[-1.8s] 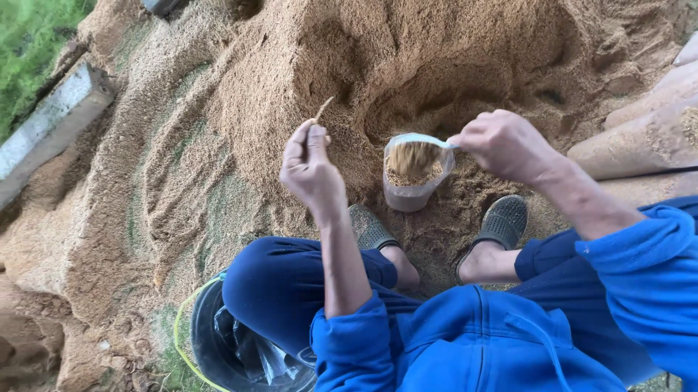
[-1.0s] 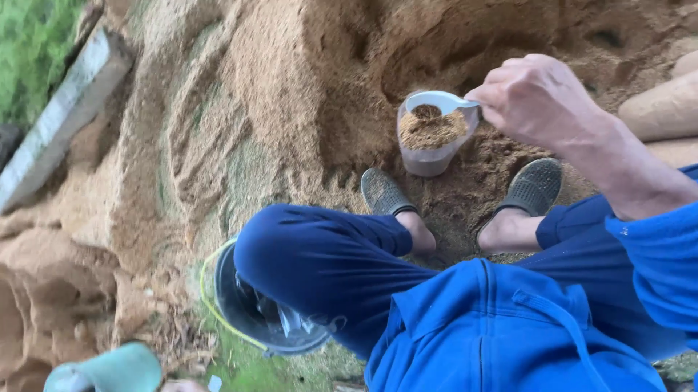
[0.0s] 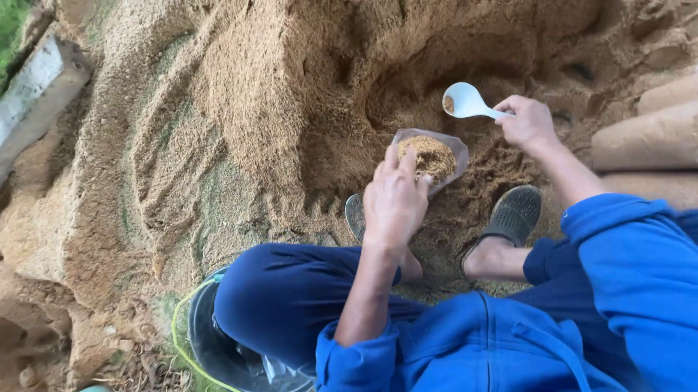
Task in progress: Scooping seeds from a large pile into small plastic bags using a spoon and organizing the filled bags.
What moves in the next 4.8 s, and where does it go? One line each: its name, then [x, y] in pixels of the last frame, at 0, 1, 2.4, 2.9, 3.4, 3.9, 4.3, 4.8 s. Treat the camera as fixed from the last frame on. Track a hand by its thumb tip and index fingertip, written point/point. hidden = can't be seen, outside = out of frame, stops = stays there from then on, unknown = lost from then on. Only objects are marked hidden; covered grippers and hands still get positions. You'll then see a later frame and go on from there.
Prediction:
pale blue plastic spoon: [478, 107] [432, 100] [493, 91] [447, 113] [433, 116] [480, 96] [461, 131] [446, 116]
clear plastic bag full of seeds: [429, 161] [450, 167] [450, 161] [441, 166] [443, 167] [439, 158] stops
left hand: [422, 173]/[411, 151] [395, 163]/[406, 161] [404, 176]/[401, 157] [385, 171]/[394, 162] [387, 161]/[400, 152] [390, 168]/[395, 143] [394, 162]/[391, 151] [396, 169]/[399, 176]
right hand: [496, 122]/[494, 113] [447, 109]/[442, 95] [526, 99]/[513, 90] [460, 128]/[455, 121] [446, 131]/[440, 118] [509, 107]/[494, 95] [510, 146]/[497, 132] [455, 149]/[463, 155]

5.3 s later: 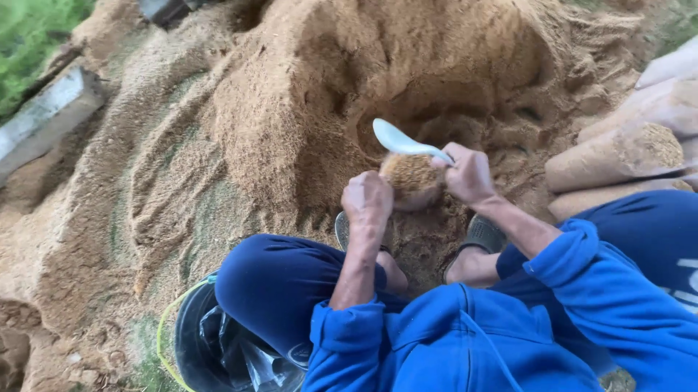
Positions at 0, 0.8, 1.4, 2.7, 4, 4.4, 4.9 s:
pale blue plastic spoon: [412, 146] [419, 139] [419, 145] [429, 137] [448, 122] [449, 132] [449, 132]
clear plastic bag full of seeds: [412, 180] [418, 177] [419, 186] [422, 176] [419, 168] stops
left hand: [386, 178]/[386, 190] [386, 172]/[386, 184] [386, 179]/[385, 187] [391, 173]/[387, 184] [391, 177]/[385, 187] [390, 172]/[385, 178] [389, 168]/[391, 172]
right hand: [437, 157]/[439, 162] [442, 154]/[449, 162] [439, 158]/[451, 162] [451, 155]/[453, 163] [456, 134]/[464, 128] [443, 147]/[442, 148] [437, 164]/[440, 165]

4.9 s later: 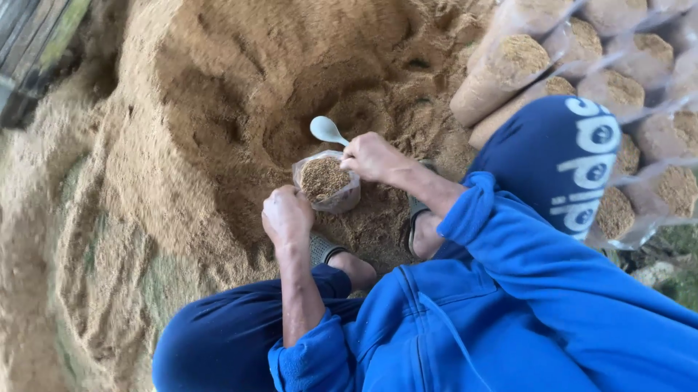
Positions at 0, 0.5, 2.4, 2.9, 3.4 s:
pale blue plastic spoon: [337, 137] [328, 141] [496, 142] [496, 142] hidden
clear plastic bag full of seeds: [327, 182] [320, 179] outside outside outside
left hand: [299, 198]/[304, 199] [295, 194]/[298, 197] [415, 93]/[401, 79] unknown
right hand: [341, 173]/[345, 172] [334, 163]/[343, 159] outside outside outside

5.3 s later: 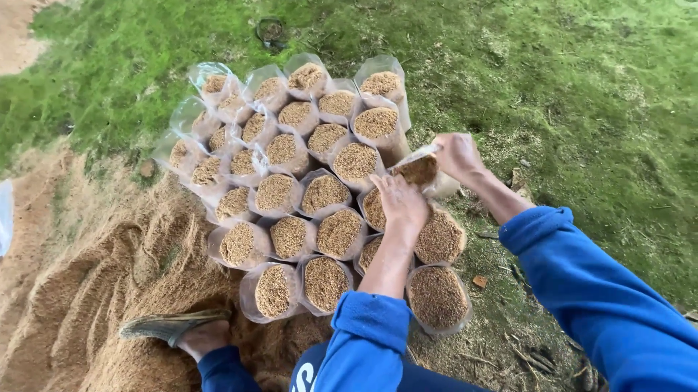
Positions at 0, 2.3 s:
left hand: [421, 189]/[408, 190] outside
right hand: [440, 152]/[435, 154] [279, 302]/[277, 305]

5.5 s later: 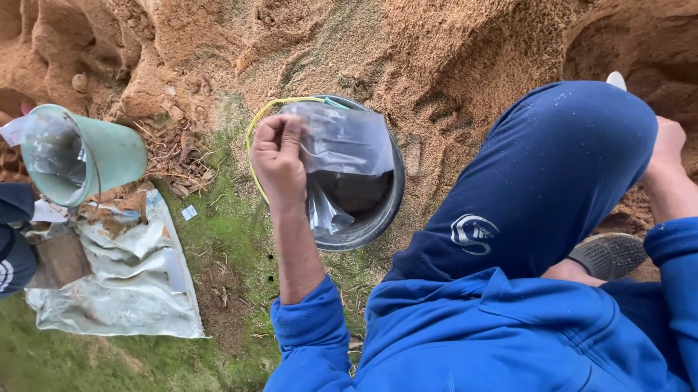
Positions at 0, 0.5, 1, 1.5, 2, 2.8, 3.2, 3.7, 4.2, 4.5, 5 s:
pale blue plastic spoon: hidden [665, 94] outside outside outside outside outside outside outside outside outside
clear plastic bag, nearly empty: [339, 139] [361, 141] outside [607, 34] [595, 81] [649, 104] [640, 109] [623, 104] [614, 102] [619, 114] [631, 113]
left hand: [326, 139]/[327, 135] [312, 117]/[312, 113] outside outside outside/[696, 59] [622, 98]/[639, 65] [636, 80]/[606, 94] [609, 78]/[597, 68] [590, 62]/[594, 60] [601, 83]/[592, 83] [635, 69]/[594, 93]

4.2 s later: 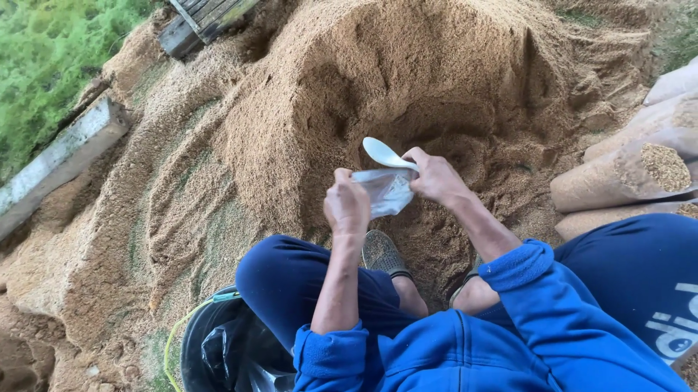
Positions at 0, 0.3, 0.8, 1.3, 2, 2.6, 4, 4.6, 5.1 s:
pale blue plastic spoon: [396, 161] [399, 156] [405, 149] [424, 137] [490, 158] [480, 128] [471, 131] [449, 161] [457, 137]
clear plastic bag, nearly empty: [384, 191] [392, 194] [395, 191] [402, 182] [438, 192] [445, 181] [423, 189] [421, 192] [416, 180]
left hand: [352, 182]/[356, 179] [366, 188]/[366, 188] [370, 176]/[370, 193] [376, 177]/[378, 179] [407, 177]/[403, 173] [417, 163]/[412, 178] [394, 167]/[395, 173] [400, 167]/[406, 175] [399, 174]/[402, 174]
right hand: [412, 185]/[404, 164] [414, 184]/[405, 171] [415, 175]/[407, 160] [434, 139]/[432, 152] [483, 172]/[491, 162] [483, 136]/[478, 129] [486, 142]/[477, 127] [472, 175]/[459, 165] [481, 151]/[479, 148]

